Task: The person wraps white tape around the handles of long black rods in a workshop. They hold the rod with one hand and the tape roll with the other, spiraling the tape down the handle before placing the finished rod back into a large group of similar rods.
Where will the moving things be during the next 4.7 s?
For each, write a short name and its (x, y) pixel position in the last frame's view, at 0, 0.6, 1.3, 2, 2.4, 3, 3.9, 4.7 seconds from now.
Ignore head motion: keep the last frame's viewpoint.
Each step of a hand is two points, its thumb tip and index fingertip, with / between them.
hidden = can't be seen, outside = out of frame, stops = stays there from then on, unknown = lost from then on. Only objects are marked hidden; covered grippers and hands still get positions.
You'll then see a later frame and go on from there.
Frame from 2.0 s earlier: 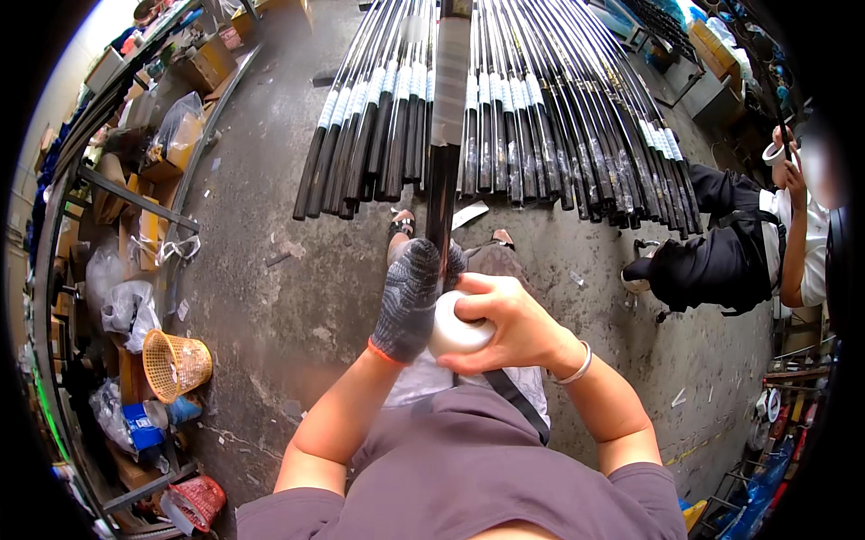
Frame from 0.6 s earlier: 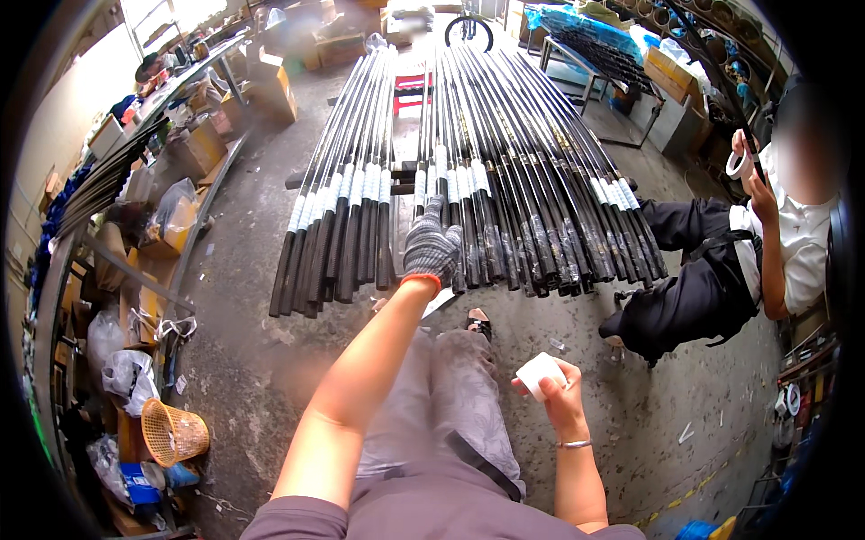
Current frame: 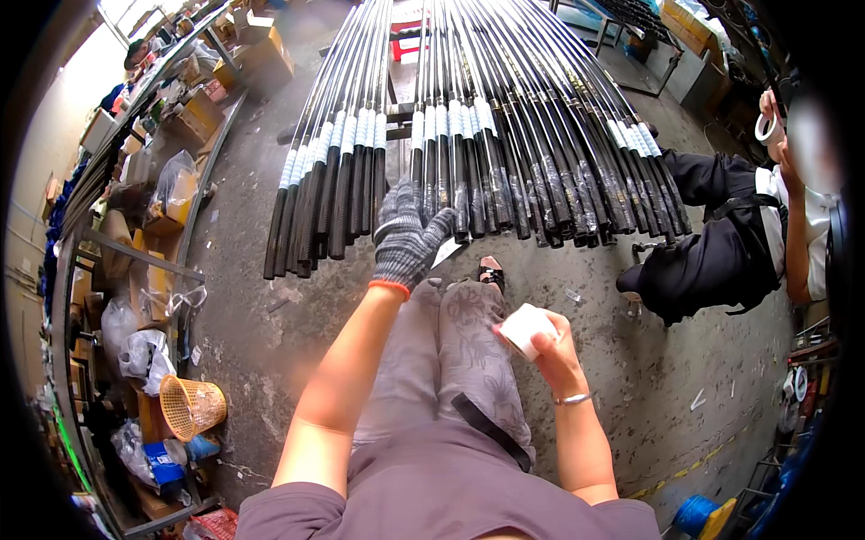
white tape roll: (527, 331) (477, 281) (488, 299) (483, 319) (431, 330) (428, 340) (448, 300) (429, 315)
long black rod with white band: (442, 121) (458, 112) (446, 117) stops
long black rod with white band: (380, 131) (380, 131) (391, 121) (405, 204) (390, 211) (390, 211) (390, 211) (368, 219)
left hand: (452, 211)/(407, 178) (476, 210)/(457, 200) (395, 207)/(413, 212) (429, 342)/(422, 320) (422, 351)/(402, 301) (403, 316)/(406, 319) (389, 294)/(392, 295) (420, 347)/(403, 306)
right hand: (533, 332)/(510, 322) (467, 300)/(485, 283) (475, 316)/(479, 296) (485, 346)/(470, 315) (448, 369)/(436, 335) (434, 379)/(434, 343) (447, 286)/(439, 292) (421, 310)/(431, 315)

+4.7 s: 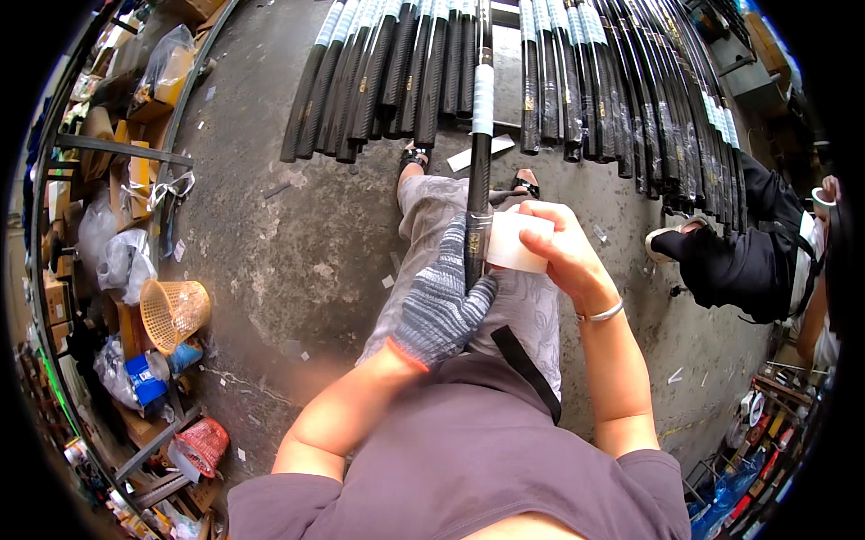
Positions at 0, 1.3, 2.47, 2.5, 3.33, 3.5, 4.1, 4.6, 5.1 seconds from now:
white tape roll: (518, 242) (495, 295) (513, 341) (510, 337) (494, 350) (511, 355) (516, 365) (521, 335) (522, 330)
long black rod with white band: (482, 101) (501, 136) (531, 98) (532, 96) (533, 80) (532, 70) (545, 45) (554, 27) (514, 25)
left hand: (493, 278)/(477, 222) (489, 175)/(500, 187) (525, 142)/(564, 175) (533, 150)/(549, 174) (502, 146)/(541, 197) (503, 137)/(546, 188) (502, 167)/(555, 203) (521, 218)/(554, 207) (518, 180)/(521, 228)
right hand: (513, 235)/(513, 240) (484, 297)/(477, 282) (501, 388)/(495, 336) (493, 383)/(493, 332) (490, 388)/(491, 338) (500, 391)/(489, 336) (524, 412)/(507, 345) (512, 373)/(528, 325) (507, 367)/(530, 322)

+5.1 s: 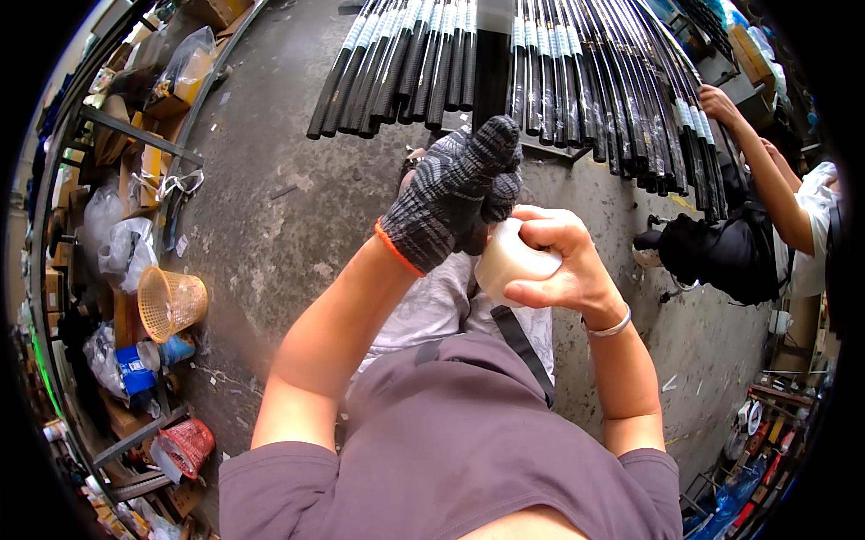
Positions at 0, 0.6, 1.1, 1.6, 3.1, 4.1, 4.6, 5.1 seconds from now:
white tape roll: (514, 265) (501, 261) (505, 257) (498, 236) (615, 252) (579, 253) (577, 261) (576, 263)
long black rod with white band: (495, 20) (484, 4) outside outside (533, 24) (534, 35) (534, 35) hidden
left hand: (500, 118)/(507, 169) (493, 163)/(493, 180) (514, 195)/(492, 168) (464, 155)/(478, 162) (552, 100)/(525, 65) (464, 103)/(472, 122) (469, 100)/(477, 105) (512, 108)/(518, 106)
right hand: (502, 295)/(520, 261) (481, 304)/(504, 256) (488, 287)/(500, 251) (480, 273)/(494, 234) (624, 260)/(604, 236) (586, 255)/(567, 238) (583, 265)/(564, 247) (585, 266)/(567, 250)

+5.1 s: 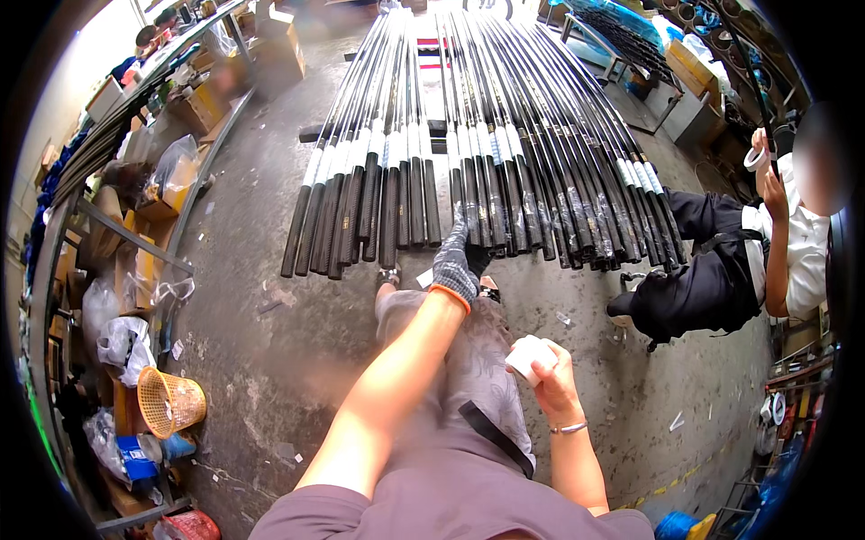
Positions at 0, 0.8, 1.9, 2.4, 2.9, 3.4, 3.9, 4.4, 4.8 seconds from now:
white tape roll: (530, 359) (526, 363) (444, 266) (458, 268) (456, 244) (490, 239) (516, 264) (496, 266) (537, 300)
long black rod with white band: (424, 140) (425, 139) (412, 187) (412, 179) (401, 176) (420, 179) (442, 201) (444, 204) (445, 211)
left hand: (459, 221)/(466, 216) (426, 233)/(444, 238) (401, 306)/(415, 309) (402, 295)/(420, 295) (379, 293)/(399, 292) (424, 302)/(432, 321) (456, 326)/(459, 335) (468, 337)/(448, 311) (460, 350)/(433, 307)
right hand: (535, 361)/(522, 348) (532, 365)/(516, 349) (462, 259)/(441, 241) (473, 256)/(452, 245) (465, 235)/(451, 220) (486, 243)/(480, 234) (506, 271)/(508, 261) (484, 275)/(499, 263) (529, 311)/(525, 292)

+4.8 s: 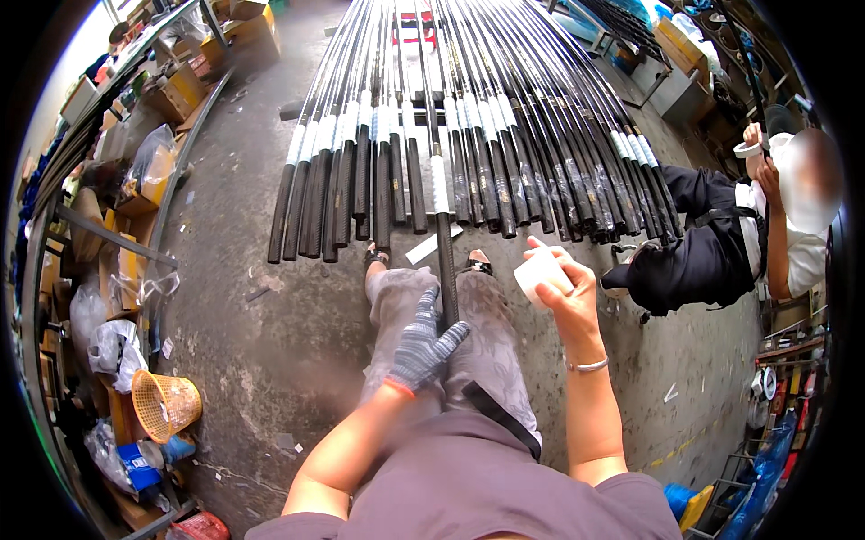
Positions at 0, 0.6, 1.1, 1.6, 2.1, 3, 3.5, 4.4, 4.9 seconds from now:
white tape roll: (542, 275) (518, 297) (496, 319) (488, 360) (500, 284) (500, 282) (497, 278) (474, 301) (468, 301)
long black rod with white band: (439, 185) (444, 184) (444, 184) (444, 184) (444, 184) (444, 184) (444, 184) (429, 197) (423, 201)
left hand: (461, 329)/(431, 286) (524, 322)/(508, 266) (469, 291)/(471, 290) (464, 343)/(465, 336) (446, 267)/(445, 272) (440, 272)/(445, 267) (444, 268)/(449, 270) (464, 326)/(453, 302) (449, 322)/(447, 312)
right hand: (536, 287)/(529, 268) (518, 339)/(514, 306) (501, 351)/(487, 307) (492, 391)/(482, 351) (505, 274)/(498, 280) (511, 277)/(496, 286) (504, 269)/(494, 279) (475, 299)/(469, 305) (462, 296)/(461, 303)

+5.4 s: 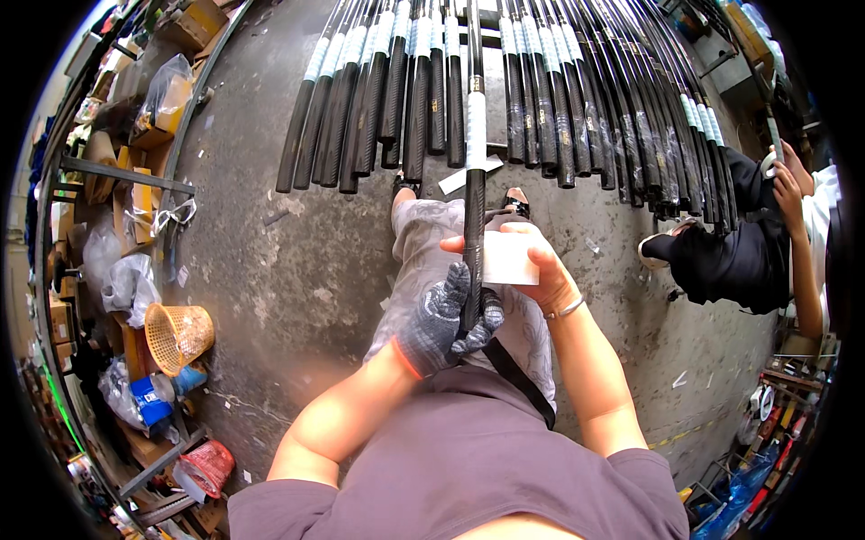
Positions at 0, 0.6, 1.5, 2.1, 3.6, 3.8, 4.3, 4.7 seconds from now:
white tape roll: (510, 258) (498, 320) (493, 360) (495, 343) (459, 366) (448, 343) (449, 336) (471, 336)
long black rod with white band: (476, 131) (483, 156) (537, 104) (458, 99) (414, 78) (421, 54) (448, 84) (435, 85)
left hand: (489, 312)/(491, 305) (485, 189)/(497, 207) (508, 166)/(537, 207) (427, 193)/(484, 216) (411, 198)/(457, 241) (406, 193)/(435, 218) (425, 226)/(450, 222) (442, 232)/(463, 226)
right hand: (533, 246)/(481, 241) (496, 324)/(472, 295) (488, 393)/(478, 343) (482, 376)/(471, 335) (460, 397)/(471, 357) (440, 374)/(462, 343) (439, 364)/(445, 334) (457, 369)/(477, 342)

